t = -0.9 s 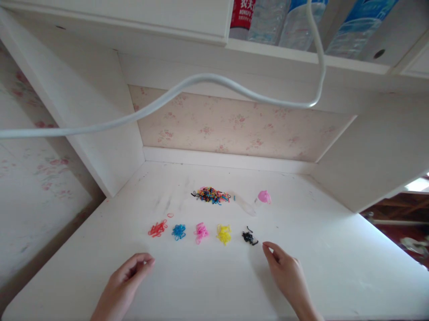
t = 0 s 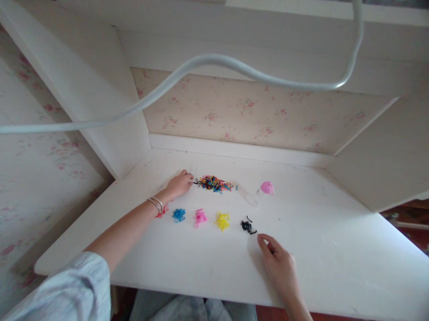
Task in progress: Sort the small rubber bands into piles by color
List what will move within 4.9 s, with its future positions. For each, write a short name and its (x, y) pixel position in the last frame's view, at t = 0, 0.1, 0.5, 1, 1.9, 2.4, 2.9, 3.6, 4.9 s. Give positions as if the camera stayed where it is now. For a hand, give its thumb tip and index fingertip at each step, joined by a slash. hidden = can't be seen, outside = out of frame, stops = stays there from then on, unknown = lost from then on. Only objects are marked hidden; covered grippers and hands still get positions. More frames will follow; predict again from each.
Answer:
black rubber band: (196, 183) (196, 182) (195, 182) (248, 219) (253, 221) stops
blue rubber band: (237, 187) (237, 187) (237, 187) (237, 187) (237, 187) (237, 187) (234, 186) (184, 212) hidden
left hand: (193, 183)/(194, 180) (194, 184)/(196, 181) (193, 180)/(193, 182) (250, 220)/(247, 222) (154, 224)/(156, 221) (151, 226)/(156, 222) (152, 226)/(158, 222) (151, 226)/(156, 221) (204, 186)/(202, 189)
right hand: (261, 239)/(258, 239) (261, 239)/(258, 239) (262, 239)/(258, 239) (263, 239)/(258, 239) (255, 236)/(253, 236) (231, 197)/(235, 192) (232, 190)/(236, 190) (189, 212)/(187, 219) (253, 250)/(246, 247)

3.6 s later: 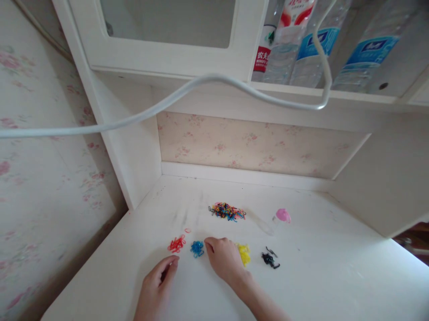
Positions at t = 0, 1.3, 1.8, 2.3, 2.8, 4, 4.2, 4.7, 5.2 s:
blue rubber band: hidden hidden hidden (214, 210) (210, 219) (212, 223) (208, 231) (202, 243) hidden
left hand: (177, 261)/(179, 255) (221, 214)/(218, 216) (219, 212)/(216, 215) (212, 211)/(212, 216) (208, 213)/(208, 218) (210, 223)/(209, 226) (206, 231)/(204, 235) (199, 242)/(199, 246) (182, 259)/(181, 268)
right hand: (213, 242)/(210, 251) (285, 285)/(274, 284) (287, 285)/(274, 283) (282, 284)/(273, 282) (281, 284)/(273, 282) (280, 283)/(272, 282) (280, 283)/(272, 282) (279, 286)/(272, 284) (278, 287)/(271, 284)

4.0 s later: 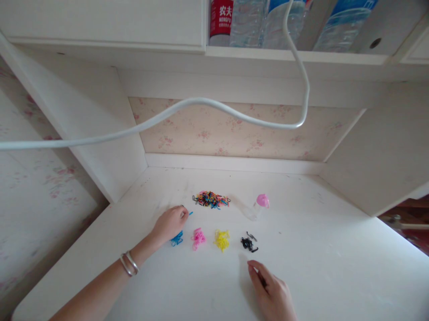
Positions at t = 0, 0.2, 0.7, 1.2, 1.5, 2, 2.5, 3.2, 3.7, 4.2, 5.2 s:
blue rubber band: (190, 213) (184, 222) (178, 233) hidden hidden hidden hidden hidden hidden hidden hidden
black rubber band: (182, 207) (181, 207) (181, 207) (181, 207) (181, 207) (181, 207) (181, 207) (181, 207) (181, 207) (181, 207) (207, 216)
red rubber band: (167, 221) (167, 221) (167, 221) (167, 221) (167, 221) (167, 221) (167, 221) (167, 221) (167, 221) (159, 227) hidden
left hand: (187, 213)/(188, 216) (181, 222)/(181, 225) (173, 232)/(174, 236) (152, 251)/(153, 258) (156, 251)/(157, 259) (158, 254)/(159, 261) (160, 254)/(161, 262) (162, 243)/(167, 239) (161, 227)/(168, 227) (147, 241)/(158, 233) (146, 272)/(151, 265)

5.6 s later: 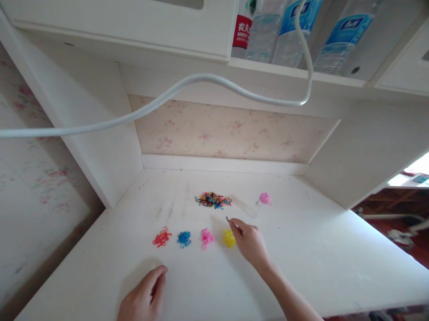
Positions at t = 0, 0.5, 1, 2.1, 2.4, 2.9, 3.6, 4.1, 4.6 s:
black rubber band: (228, 219) (257, 234) hidden hidden hidden hidden hidden hidden hidden
black rubber band: hidden hidden hidden (199, 199) (199, 199) (199, 199) (198, 200) (188, 204) (205, 215)
left hand: (162, 279)/(165, 271) (165, 275)/(165, 270) (166, 275)/(166, 270) (165, 277)/(166, 270) (165, 277)/(166, 270) (171, 269)/(172, 266) (200, 202)/(197, 199) (190, 202)/(187, 204) (245, 248)/(245, 255)
right hand: (233, 223)/(228, 225) (263, 235)/(258, 236) (264, 247)/(258, 243) (265, 241)/(254, 232) (265, 243)/(258, 232) (266, 241)/(260, 235) (266, 235)/(261, 235) (267, 236)/(261, 236) (267, 239)/(260, 240)

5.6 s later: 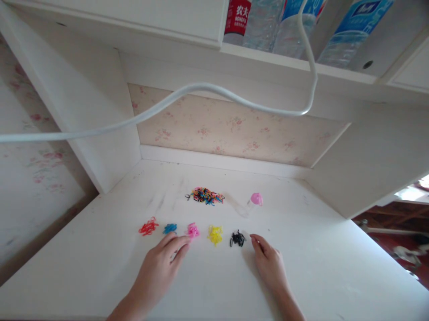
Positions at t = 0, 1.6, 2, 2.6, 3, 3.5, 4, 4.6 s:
black rubber band: (188, 197) (182, 195) (195, 195) (240, 231) hidden hidden hidden hidden
right hand: (255, 239)/(249, 237) (188, 197)/(189, 199) (199, 197)/(196, 197) (244, 236)/(241, 235) (257, 247)/(253, 246) (255, 249)/(250, 250) stops

